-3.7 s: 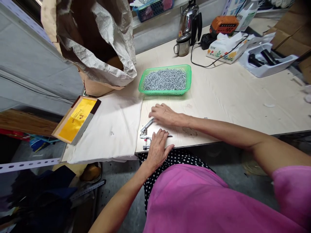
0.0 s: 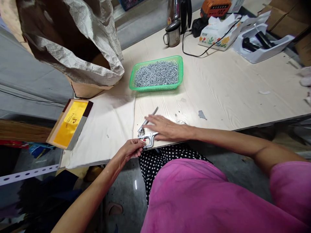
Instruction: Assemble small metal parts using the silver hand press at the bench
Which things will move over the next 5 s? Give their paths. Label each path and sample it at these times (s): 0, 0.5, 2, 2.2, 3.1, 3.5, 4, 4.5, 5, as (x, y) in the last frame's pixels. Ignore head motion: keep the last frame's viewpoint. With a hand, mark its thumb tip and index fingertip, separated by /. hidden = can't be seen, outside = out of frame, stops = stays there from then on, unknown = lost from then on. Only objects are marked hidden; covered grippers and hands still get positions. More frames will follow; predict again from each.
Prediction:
silver hand press: (147, 133) (147, 132) (156, 128) (154, 125) (146, 129) (142, 136) (145, 134) stops
left hand: (149, 144)/(143, 146) (148, 144)/(143, 146) (157, 128)/(156, 126) (158, 131)/(155, 120) (162, 161)/(165, 157) (105, 136)/(107, 138) (108, 138)/(111, 137) (144, 141)/(141, 142) (146, 143)/(141, 143)
right hand: (154, 137)/(143, 128) (162, 134)/(150, 118) (158, 127)/(159, 125) (158, 127)/(156, 119) (140, 144)/(144, 144) (134, 89)/(132, 91) (156, 137)/(157, 135) (157, 135)/(159, 135) (158, 136)/(157, 133)

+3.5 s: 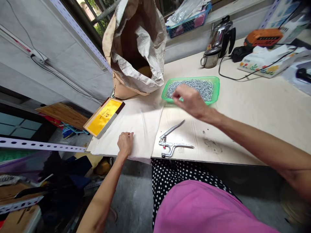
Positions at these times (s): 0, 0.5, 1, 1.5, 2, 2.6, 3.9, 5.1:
left hand: (131, 133)/(130, 135) (132, 135)/(134, 135) (168, 147)/(163, 148) (170, 150)/(163, 149) (170, 150)/(163, 149) (167, 140)/(165, 145) (170, 150)/(164, 152) (170, 149)/(164, 153)
right hand: (173, 98)/(170, 99) (179, 147)/(180, 145) (181, 145)/(182, 146) (181, 147)/(180, 143) (177, 149)/(170, 127) (177, 145)/(170, 127) (177, 138)/(173, 127) (179, 136)/(179, 129)

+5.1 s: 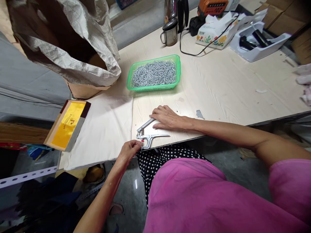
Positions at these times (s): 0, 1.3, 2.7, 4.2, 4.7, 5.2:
silver hand press: (147, 134) (161, 128) (142, 126) (147, 131) stops
white cloth: (101, 132) (101, 132) (101, 132) (101, 132) (103, 145) (105, 140)
left hand: (145, 143)/(141, 147) (161, 136)/(162, 123) (119, 181)/(114, 175) (76, 170)/(75, 176) unknown
right hand: (153, 126)/(152, 119) (167, 137)/(163, 126) (143, 141)/(144, 140) (80, 128)/(75, 129) (95, 133)/(98, 126) (118, 121)/(118, 122)

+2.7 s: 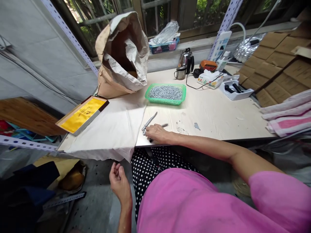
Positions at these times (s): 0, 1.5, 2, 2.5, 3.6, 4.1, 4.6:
silver hand press: (150, 126) (153, 132) stops
white cloth: (109, 128) (109, 128) (109, 139) (115, 135) hidden (190, 73) (248, 107)
left hand: (120, 167)/(115, 162) (75, 155)/(68, 163) unknown
right hand: (149, 137)/(149, 137) (97, 117)/(91, 117) (108, 124)/(112, 119) (131, 118)/(130, 119) unknown

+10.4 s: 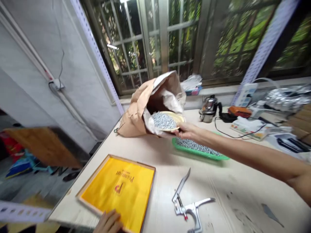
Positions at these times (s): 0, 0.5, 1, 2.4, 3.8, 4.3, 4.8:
shallow yellow tray: (119, 189) (119, 187) (120, 185) hidden (120, 188) (125, 171) (126, 174)
pale yellow bowl: (167, 121) (172, 115) (179, 106) (109, 151) (158, 117) stops
scoopful of small metal parts: (164, 121) (169, 115) (175, 107) (119, 188) (120, 181) (127, 166) (126, 166)

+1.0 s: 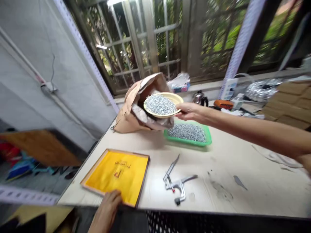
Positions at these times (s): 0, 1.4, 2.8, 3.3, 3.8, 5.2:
shallow yellow tray: (118, 175) hidden (118, 178) (122, 164) (123, 168) (121, 169)
pale yellow bowl: (163, 104) (107, 146) (148, 115) stops
scoopful of small metal parts: (160, 105) (116, 175) (118, 172) (123, 159) (123, 159) (120, 164)
right hand: (172, 112)/(169, 107) (124, 147)/(114, 135) (137, 158)/(139, 157) (140, 168)/(142, 167) (117, 176)/(116, 164) (124, 157)/(120, 152)

